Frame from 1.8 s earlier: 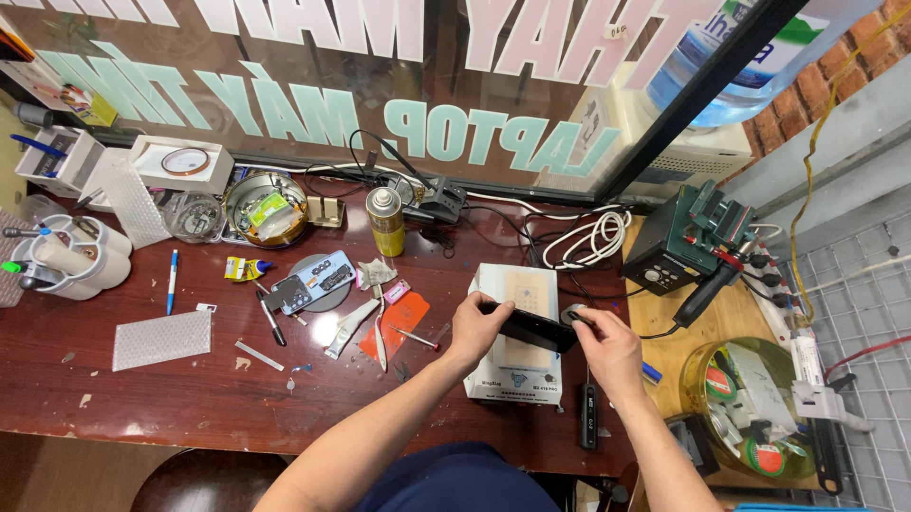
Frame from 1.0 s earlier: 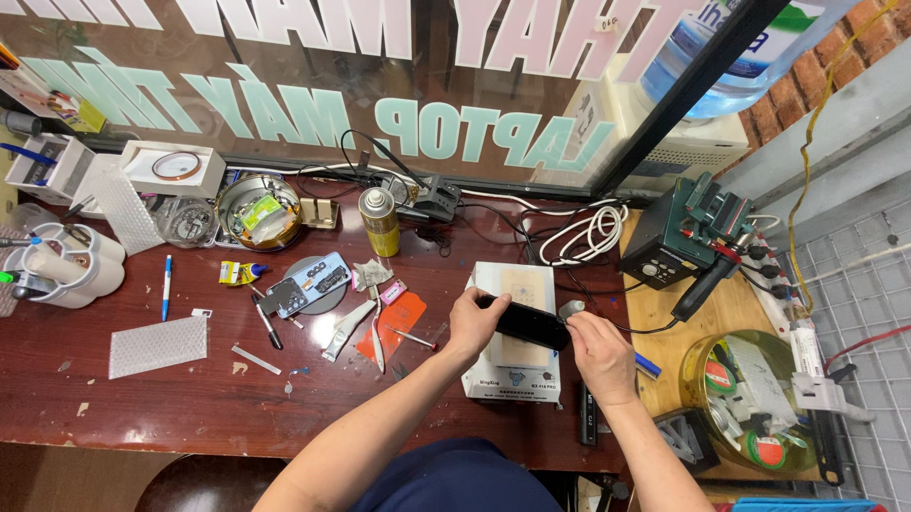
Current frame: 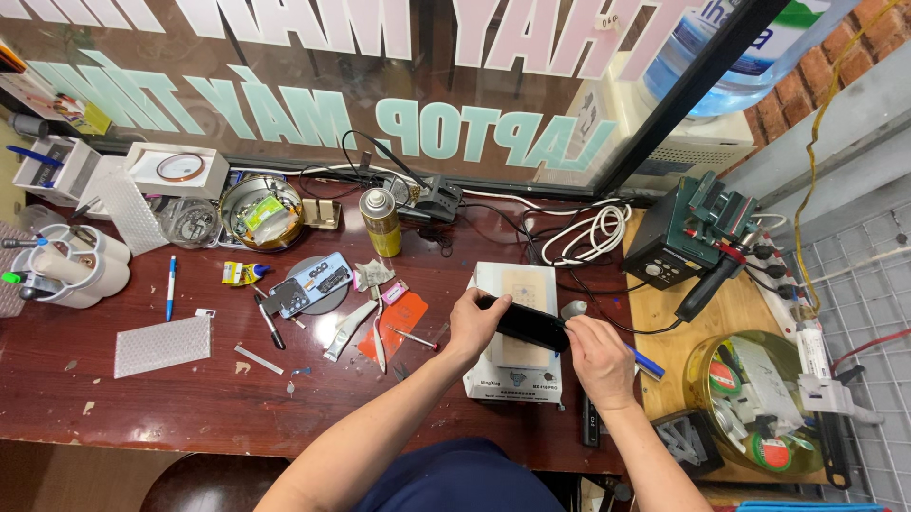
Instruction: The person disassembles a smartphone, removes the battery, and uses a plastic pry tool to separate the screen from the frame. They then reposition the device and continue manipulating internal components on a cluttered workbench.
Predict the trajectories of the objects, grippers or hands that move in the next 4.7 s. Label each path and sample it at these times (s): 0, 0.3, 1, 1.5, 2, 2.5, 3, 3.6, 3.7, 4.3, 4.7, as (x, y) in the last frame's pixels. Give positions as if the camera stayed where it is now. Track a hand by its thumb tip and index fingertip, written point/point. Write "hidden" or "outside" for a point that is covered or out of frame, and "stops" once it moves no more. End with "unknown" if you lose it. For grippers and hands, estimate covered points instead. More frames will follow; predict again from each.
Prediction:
left hand: (508, 298)/(494, 306) (507, 299)/(493, 309) (512, 309)/(490, 307) (522, 321)/(481, 285) (522, 323)/(481, 282) (521, 324)/(495, 279) (535, 350)/(541, 333) (539, 347)/(544, 334) (542, 349)/(546, 335) (542, 353)/(547, 336) (535, 347)/(546, 333)
right hand: (570, 330)/(571, 323) (569, 329)/(570, 322) (564, 327)/(568, 318) (563, 336)/(564, 331) (563, 337)/(565, 333) (563, 334)/(565, 331) (561, 332)/(566, 330) (574, 363)/(581, 357) (564, 375)/(570, 369) (554, 362)/(562, 358) (554, 363)/(560, 357)

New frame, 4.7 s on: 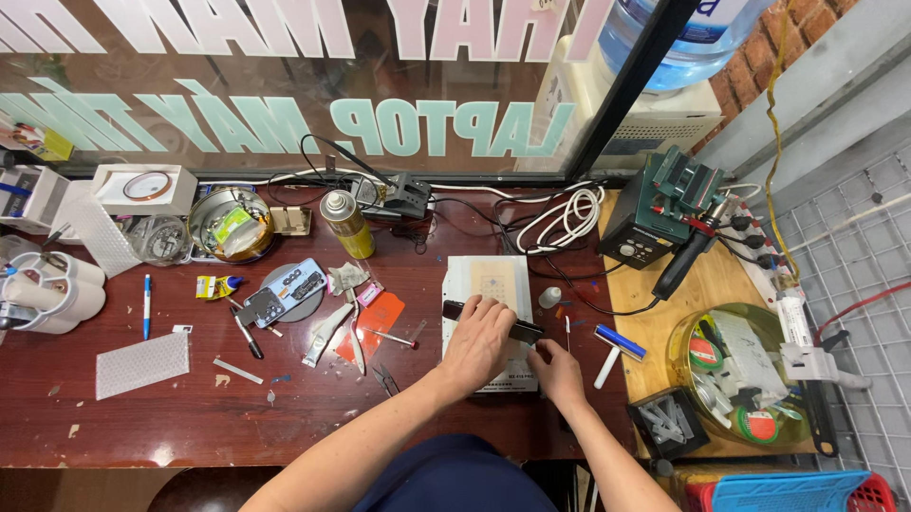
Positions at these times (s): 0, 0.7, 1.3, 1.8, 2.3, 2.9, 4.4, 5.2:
black smartphone frame: (494, 321) (494, 321) (483, 316) (481, 314) (483, 313) (486, 317) (493, 319) (515, 291)
orange plastic sheet: (370, 327) (370, 327) (370, 327) (362, 325) (374, 292) (405, 361) (524, 319) (504, 256)
left hand: (499, 338)/(507, 324) (501, 336)/(511, 320) (495, 330)/(502, 315) (493, 333)/(499, 322) (493, 332)/(499, 322) (490, 328)/(502, 317) (493, 324)/(501, 315) (502, 286)/(506, 252)
right hand: (529, 354)/(536, 347) (547, 379)/(550, 381) (389, 356)/(391, 339) (375, 321)/(390, 296) (385, 295)/(396, 290) (425, 366)/(424, 349) (542, 326)/(543, 315) (551, 276)/(553, 267)

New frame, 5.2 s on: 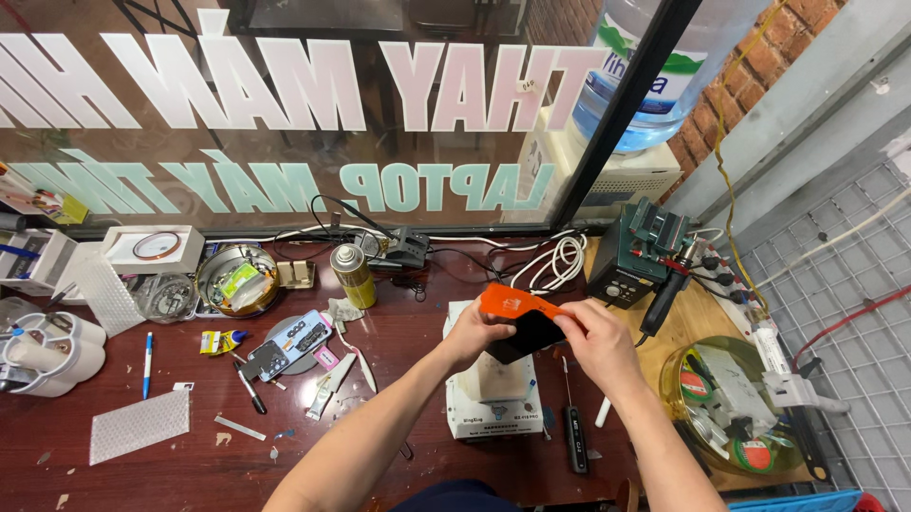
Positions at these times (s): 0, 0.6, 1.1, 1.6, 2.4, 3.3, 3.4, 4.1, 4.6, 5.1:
black smartphone frame: (524, 336) (494, 333) (488, 335) (491, 327) (508, 332) (513, 333) (516, 334) (516, 333) (512, 339) (501, 331)
phone screen with orange flex cable: hidden hidden hidden hidden hidden hidden hidden hidden (494, 339) (461, 348)
orange plastic sheet: (517, 303) (493, 302) (491, 301) (478, 297) (488, 330) (522, 368) (527, 371) (561, 397) (552, 412) (552, 412)
left hand: (512, 331)/(513, 299) (486, 336)/(489, 321) (461, 321)/(450, 295) (496, 342)/(510, 315) (508, 347)/(512, 335) (519, 349)/(507, 334) (518, 350)/(508, 332) (517, 351)/(501, 335) (502, 362)/(500, 341) (458, 354)/(441, 295)
right hand: (560, 319)/(561, 311) (536, 323)/(542, 321) (529, 336)/(535, 334) (522, 347)/(529, 344) (517, 356)/(521, 354) (522, 371)/(528, 370) (533, 377)/(537, 373) (572, 414)/(573, 425) (511, 375)/(516, 308) (489, 365)/(488, 304)

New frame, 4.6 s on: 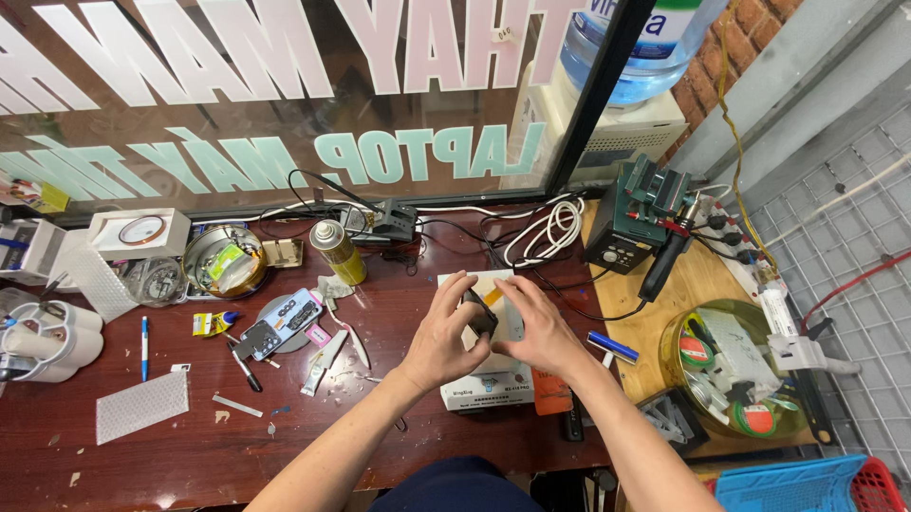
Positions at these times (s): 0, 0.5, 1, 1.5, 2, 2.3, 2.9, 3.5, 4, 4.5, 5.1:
black smartphone frame: (485, 316) (481, 307) (500, 303) (517, 298) (493, 310) (490, 322) (494, 325) (474, 333) stops
phone screen with orange flex cable: (474, 314) (441, 324) (428, 317) (396, 312) (389, 311) (403, 320) (418, 334) (425, 344) (436, 345) (463, 320) (477, 302)
left hand: (483, 337)/(479, 317) (439, 330)/(418, 270) (400, 320)/(388, 300) (361, 304)/(367, 295) (353, 297)/(360, 294) (376, 311)/(381, 297) (390, 315)/(400, 303) (399, 313)/(413, 300) (417, 311)/(428, 302) (427, 291)/(447, 285) (444, 315)/(460, 302)
right hand: (496, 349)/(499, 280) (472, 340)/(471, 277) (497, 323)/(506, 269) (532, 293)/(533, 260) (499, 304)/(503, 267) (500, 286)/(485, 290) (490, 299)/(516, 284) (496, 286)/(507, 273) (459, 308)/(456, 310) (487, 320)/(477, 320) (512, 306)/(504, 301)

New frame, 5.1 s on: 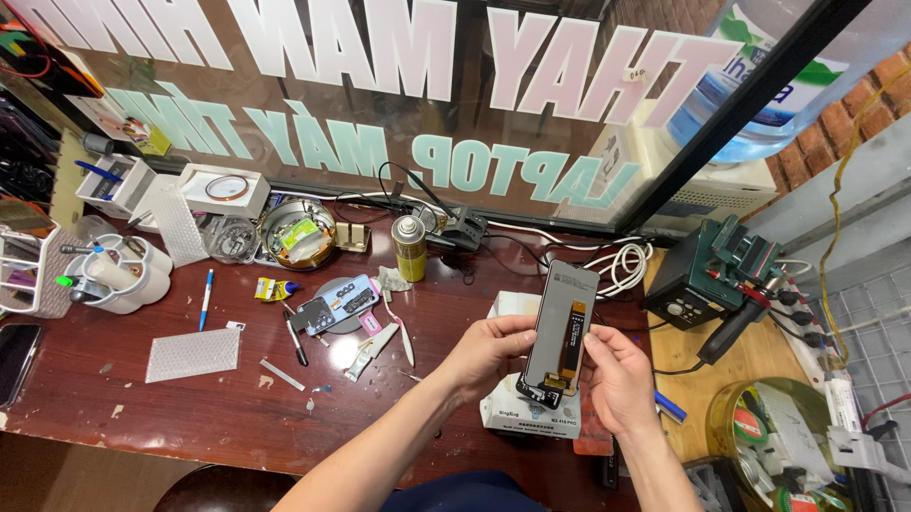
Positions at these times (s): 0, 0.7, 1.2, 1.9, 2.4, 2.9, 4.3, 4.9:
phone screen with orange flex cable: (561, 327) (559, 326) (454, 333) (384, 408) (275, 352) (204, 269) (328, 338) (347, 316)
pink and white toothbrush: (401, 327) (401, 327) (401, 327) (401, 327) (401, 327) (382, 305) (424, 289) (411, 312)
left hand: (531, 334)/(548, 324) (515, 329)/(519, 313) (445, 312)/(448, 310) (373, 378)/(385, 375) (325, 344)/(339, 337) (299, 289)/(309, 294) (387, 314)/(384, 324) (369, 292)/(386, 288)
right hand: (592, 339)/(583, 332) (586, 339)/(581, 327) (635, 341)/(633, 332) (519, 313)/(512, 309) (405, 297)/(397, 274) (408, 307)/(417, 300) (447, 315)/(446, 300) (442, 331)/(439, 313)

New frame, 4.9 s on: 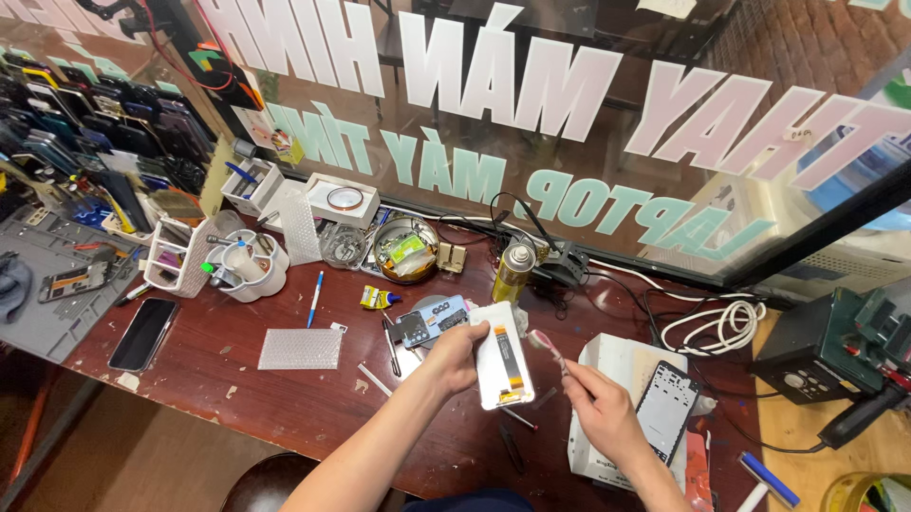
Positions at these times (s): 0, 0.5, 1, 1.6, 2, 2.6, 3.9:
black smartphone frame: (665, 411) (665, 411) (665, 411) (665, 411) (557, 384) (462, 350) (503, 364)
phone screen with orange flex cable: (501, 356) (495, 361) (467, 433) (453, 423) stops
pink and white toothbrush: (559, 361) (643, 366) (727, 430) (742, 424) (616, 368) (542, 261) (573, 298)
left hand: (488, 323)/(503, 321) (485, 335)/(495, 332) (474, 417)/(466, 400) (495, 403)/(488, 388) (535, 317)/(578, 346) (436, 294)/(482, 310) (501, 292)/(547, 339)
right hand: (570, 380)/(566, 360) (638, 388)/(636, 378) (685, 437)/(689, 441) (698, 433)/(697, 436) (581, 388)/(582, 388) (545, 274)/(545, 256) (574, 317)/(556, 285)

